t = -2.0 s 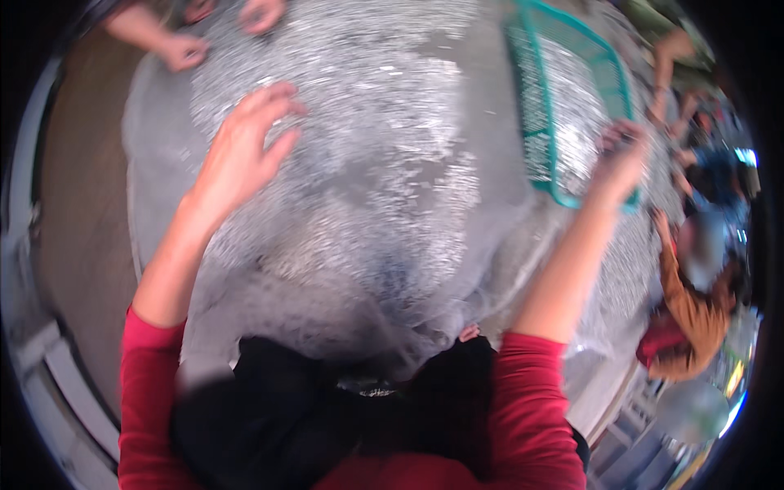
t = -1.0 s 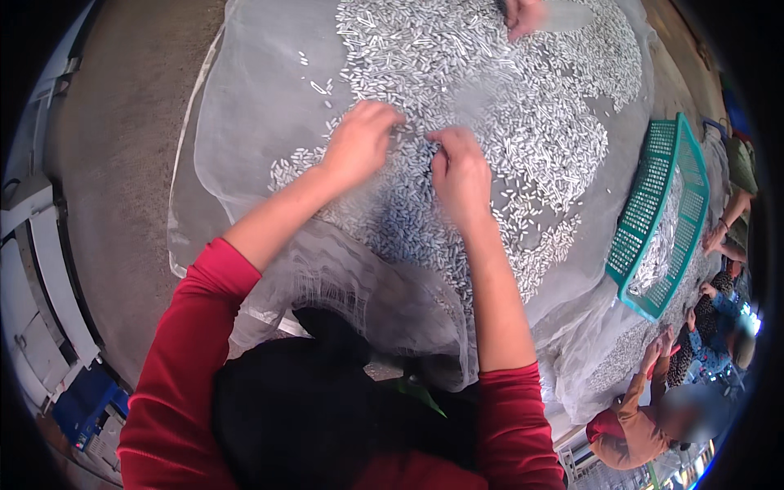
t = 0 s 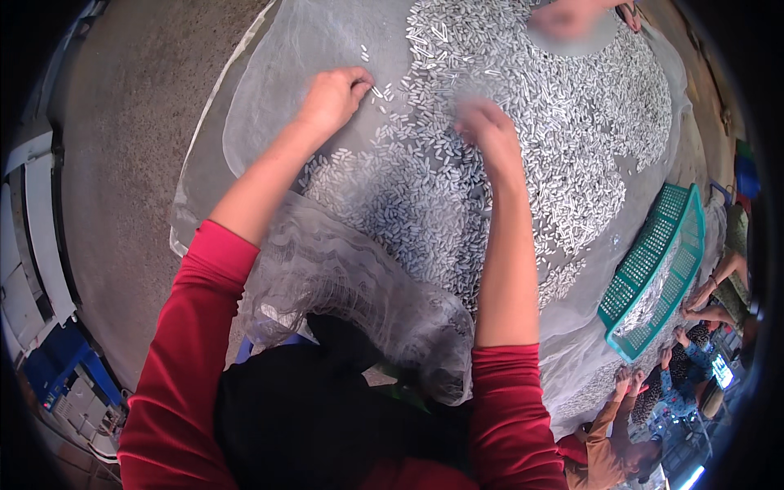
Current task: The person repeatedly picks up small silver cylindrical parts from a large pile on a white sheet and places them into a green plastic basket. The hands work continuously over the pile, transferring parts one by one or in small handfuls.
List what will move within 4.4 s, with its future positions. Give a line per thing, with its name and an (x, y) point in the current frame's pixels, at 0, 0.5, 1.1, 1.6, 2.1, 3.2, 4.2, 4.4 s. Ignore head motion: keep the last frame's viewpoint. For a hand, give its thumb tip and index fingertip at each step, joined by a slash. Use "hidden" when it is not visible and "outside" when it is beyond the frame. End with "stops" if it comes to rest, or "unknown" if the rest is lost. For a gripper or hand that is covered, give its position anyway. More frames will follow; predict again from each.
handful of silver cylindrical parts: hidden hidden (467, 200) (479, 179) (495, 185) hidden hidden hidden
left hand: (368, 88)/(370, 75) (366, 89)/(363, 83) (459, 184)/(458, 179) (446, 134)/(443, 129) (459, 183)/(466, 175) (424, 136)/(432, 127) (405, 165)/(422, 176) (416, 155)/(431, 161)
right hand: (458, 110)/(458, 103) (440, 97)/(446, 91) (461, 150)/(451, 150) (490, 176)/(476, 171) (494, 181)/(487, 186) (670, 307)/(683, 303) (516, 231)/(513, 220) (482, 187)/(478, 181)

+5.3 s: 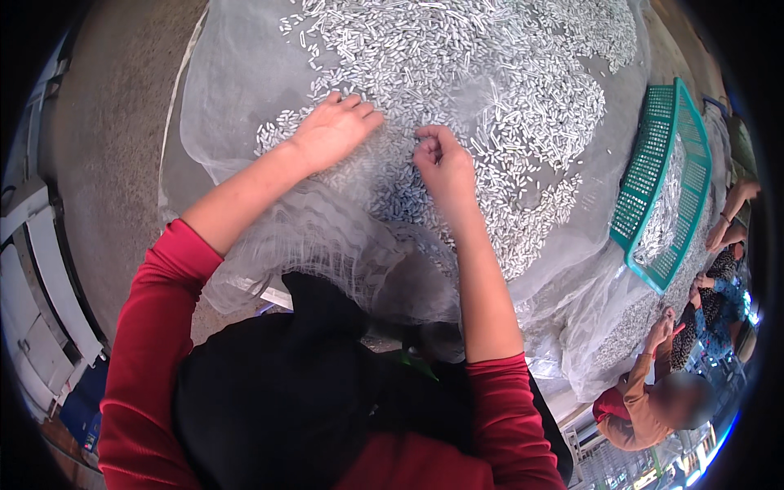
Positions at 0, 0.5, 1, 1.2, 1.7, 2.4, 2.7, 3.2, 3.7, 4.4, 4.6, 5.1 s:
handful of silver cylindrical parts: hidden hidden hidden hidden hidden (448, 156) (637, 215) hidden hidden hidden hidden hidden
left hand: (363, 127)/(375, 119) (389, 93)/(384, 88) (393, 101)/(387, 93) (392, 99)/(387, 93) (398, 75)/(410, 70) (432, 144)/(448, 138) (427, 63)/(431, 52) (476, 101)/(483, 91) (476, 95)/(479, 90) (508, 74)/(507, 67) (506, 57)/(505, 53) (475, 88)/(461, 75)
right hand: (418, 152)/(418, 138) (418, 143)/(421, 135) (413, 94)/(419, 89) (455, 103)/(452, 103) (456, 103)/(454, 103) (455, 122)/(439, 118) (651, 206)/(645, 198) (576, 158)/(579, 149) (502, 125)/(512, 121) (530, 127)/(534, 121) (505, 128)/(513, 130) (506, 103)/(506, 105)

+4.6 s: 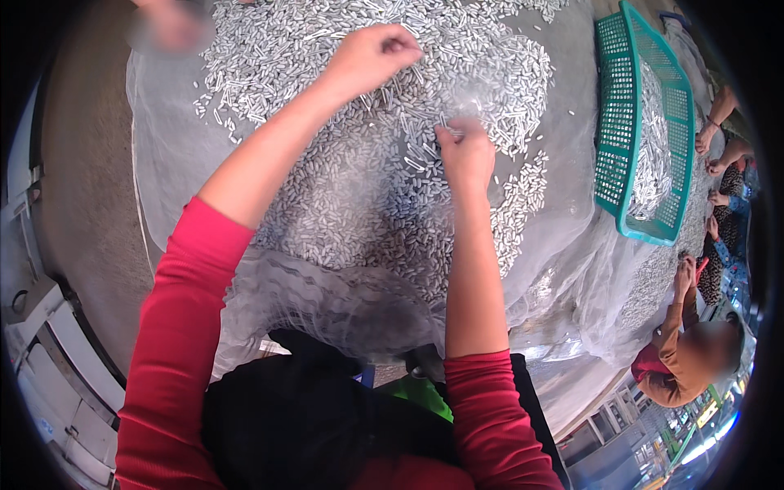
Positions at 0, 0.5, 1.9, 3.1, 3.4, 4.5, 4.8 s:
handful of silver cylindrical parts: (392, 47) hidden (332, 115) (380, 106) (352, 111) (389, 109) (410, 124)
handful of silver cylindrical parts: hidden hidden hidden (483, 151) (475, 152) (451, 157) (492, 185)
left hand: (411, 57)/(411, 52) (396, 100)/(377, 92) (335, 96)/(345, 104) (386, 116)/(393, 111) (369, 83)/(380, 96) (417, 117)/(401, 123) (422, 133)/(413, 130)
right hand: (444, 129)/(454, 127) (428, 107)/(431, 108) (432, 89)/(442, 89) (490, 144)/(474, 126) (426, 122)/(433, 111) (437, 153)/(443, 148) (493, 169)/(487, 160)

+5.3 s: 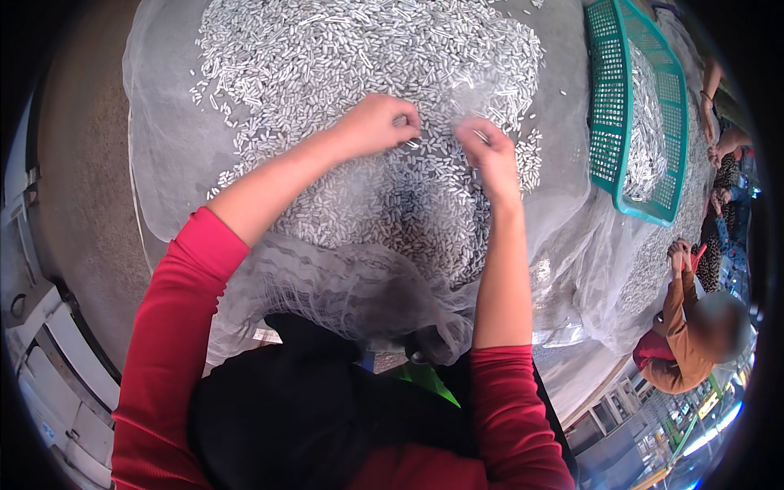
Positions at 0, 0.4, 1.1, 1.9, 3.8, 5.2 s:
handful of silver cylindrical parts: (402, 121) (383, 108) (344, 82) (324, 97) hidden hidden
handful of silver cylindrical parts: (480, 136) (459, 130) (416, 120) (423, 123) hidden hidden
left hand: (414, 130)/(417, 124) (406, 126)/(409, 119) (368, 85)/(369, 82) (361, 105)/(350, 108) (351, 118)/(360, 104) (306, 122)/(311, 102)
right hand: (465, 137)/(464, 130) (437, 146)/(437, 144) (401, 127)/(400, 115) (406, 124)/(410, 118) (695, 139)/(702, 146) (383, 136)/(386, 127)

